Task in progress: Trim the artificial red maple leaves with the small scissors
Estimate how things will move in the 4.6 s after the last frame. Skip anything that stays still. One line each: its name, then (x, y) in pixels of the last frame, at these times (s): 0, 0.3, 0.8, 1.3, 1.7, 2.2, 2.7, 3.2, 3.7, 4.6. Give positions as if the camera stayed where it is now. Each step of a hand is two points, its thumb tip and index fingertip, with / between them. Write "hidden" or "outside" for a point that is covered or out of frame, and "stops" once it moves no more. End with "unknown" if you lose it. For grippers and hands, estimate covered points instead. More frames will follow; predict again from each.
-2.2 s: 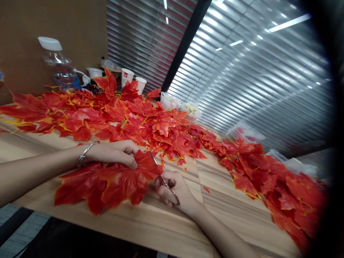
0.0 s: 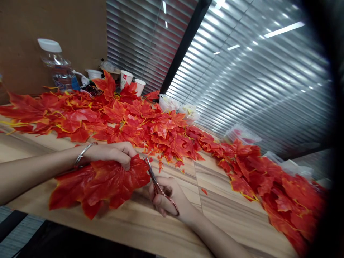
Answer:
small rose-gold scissors: (156, 186) (165, 174) (161, 181) (159, 183) (161, 176) (175, 163) (164, 172) (162, 174) (161, 174) (158, 182)
red artificial maple leaf sprig: (107, 183) (107, 183) (110, 178) (109, 183) (111, 185) (144, 134) (148, 134) (149, 138) (150, 140) (151, 143)
left hand: (130, 169)/(130, 173) (130, 169)/(130, 171) (131, 162)/(126, 163) (132, 168)/(131, 170) (132, 171)/(133, 174) (143, 144)/(140, 142) (142, 145)/(134, 140) (141, 152)/(133, 145) (142, 149)/(135, 144) (141, 145)/(138, 138)
right hand: (153, 200)/(153, 200) (162, 178)/(159, 189) (161, 190)/(155, 199) (160, 192)/(156, 201) (157, 183)/(157, 192) (177, 162)/(167, 174) (162, 175)/(156, 186) (160, 179)/(157, 189) (158, 181)/(155, 190) (146, 190)/(153, 195)

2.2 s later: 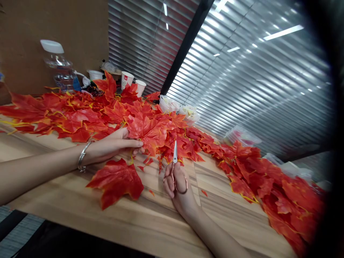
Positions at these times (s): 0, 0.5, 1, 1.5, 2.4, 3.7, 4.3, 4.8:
small rose-gold scissors: (175, 164) (164, 172) (162, 174) (162, 175) (158, 183) (158, 180) stops
red artificial maple leaf sprig: (144, 135) (148, 134) (150, 138) (151, 140) (151, 144) (146, 139) stops
left hand: (144, 144)/(140, 143) (143, 146)/(135, 141) (141, 152)/(134, 145) (143, 150)/(135, 144) (141, 146)/(138, 139) (144, 152)/(142, 146) (143, 151)/(141, 149) (141, 153)/(140, 146)
right hand: (177, 163)/(167, 174) (163, 176)/(156, 186) (160, 180)/(157, 189) (158, 182)/(155, 190) (147, 191)/(153, 196) (149, 191)/(154, 196) (149, 188)/(156, 195) (149, 188)/(155, 194)

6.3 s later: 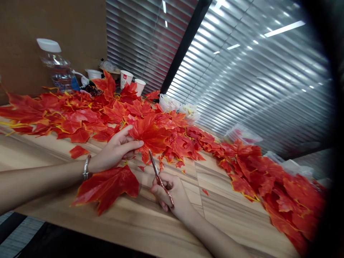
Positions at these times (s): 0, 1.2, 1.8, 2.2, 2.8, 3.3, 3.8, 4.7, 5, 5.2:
small rose-gold scissors: (158, 178) (180, 165) (173, 167) (181, 162) (179, 165) (179, 163) (185, 163) (168, 174) (159, 181) (159, 182)
red artificial maple leaf sprig: (147, 135) (147, 138) (141, 176) (150, 165) (145, 180) (152, 161) (155, 161) (141, 127) (138, 123) (142, 127)
left hand: (144, 144)/(139, 133) (148, 148)/(147, 151) (148, 148)/(149, 144) (149, 158)/(146, 145) (146, 173)/(155, 172) (148, 163)/(159, 149) (149, 160)/(158, 154) (148, 147)/(152, 134) (145, 146)/(150, 129) (147, 153)/(154, 135)
right hand: (147, 187)/(156, 192) (177, 164)/(166, 158) (157, 173)/(161, 167) (167, 168)/(169, 159) (163, 170)/(164, 160) (166, 166)/(169, 155) (171, 163)/(174, 157) (165, 179)/(154, 177) (154, 192)/(148, 194) (152, 194)/(149, 196)

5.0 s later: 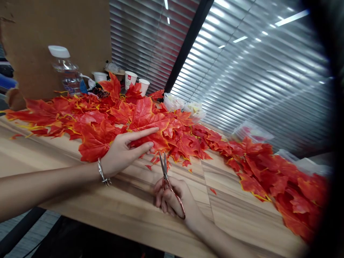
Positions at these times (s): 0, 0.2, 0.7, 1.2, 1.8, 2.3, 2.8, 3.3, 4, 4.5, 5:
small rose-gold scissors: (167, 180) (167, 181) (167, 181) (166, 182) (167, 181) (167, 182) (163, 184) (154, 177) stops
red artificial maple leaf sprig: (145, 123) (149, 128) (149, 129) (148, 128) (149, 129) (149, 129) (145, 129) (140, 126) (137, 122) stops
left hand: (153, 146)/(156, 129) (155, 152)/(160, 135) (155, 154)/(160, 137) (155, 154)/(160, 137) (155, 155)/(161, 138) (155, 155)/(162, 139) (156, 153)/(159, 135) (150, 152)/(152, 132) (149, 149)/(151, 129) stops
right hand: (163, 191)/(156, 193) (160, 193)/(157, 195) (159, 191)/(159, 196) (156, 191)/(160, 198) (161, 192)/(161, 197) (159, 191)/(160, 197) (158, 190)/(152, 197) (143, 178)/(143, 188) (140, 176)/(146, 191) stops

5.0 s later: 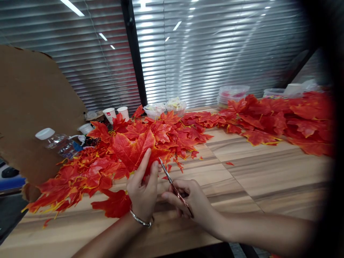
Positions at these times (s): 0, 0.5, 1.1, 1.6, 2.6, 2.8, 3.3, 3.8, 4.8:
small rose-gold scissors: (173, 186) (173, 185) (173, 184) (174, 184) (173, 185) (177, 177) (185, 166) (185, 164) (188, 161)
red artificial maple leaf sprig: (132, 150) (132, 150) (130, 147) (131, 147) (131, 146) (128, 145) (147, 152) (149, 153) (152, 153)
left hand: (155, 164)/(146, 150) (155, 164)/(143, 148) (153, 160)/(141, 144) (154, 160)/(143, 144) (154, 159)/(142, 144) (150, 158)/(137, 142) (164, 168)/(155, 150) (165, 170)/(157, 152) (167, 171)/(170, 161)
right hand: (161, 194)/(174, 203) (162, 194)/(175, 203) (162, 193)/(173, 203) (164, 193)/(174, 202) (163, 192)/(171, 201) (170, 181)/(168, 192) (173, 171)/(173, 174) (174, 169)/(177, 174) (178, 167)/(181, 172)

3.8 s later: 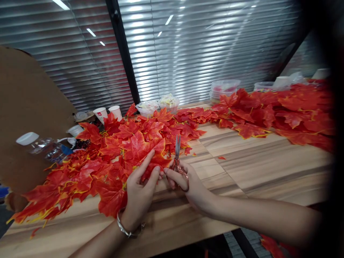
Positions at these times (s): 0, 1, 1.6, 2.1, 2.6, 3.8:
red artificial maple leaf sprig: (141, 153) (144, 152) (140, 157) (136, 157) (118, 186) (151, 165)
left hand: (158, 169)/(149, 151) (160, 170)/(162, 160) (161, 168)/(159, 162) (158, 167)/(153, 159) (150, 158)/(146, 151) (153, 168)/(156, 155)
right hand: (166, 168)/(169, 172) (170, 166)/(173, 170) (163, 174)/(165, 177) (164, 173)/(168, 178) (168, 162)/(167, 164) (164, 166)/(168, 168)

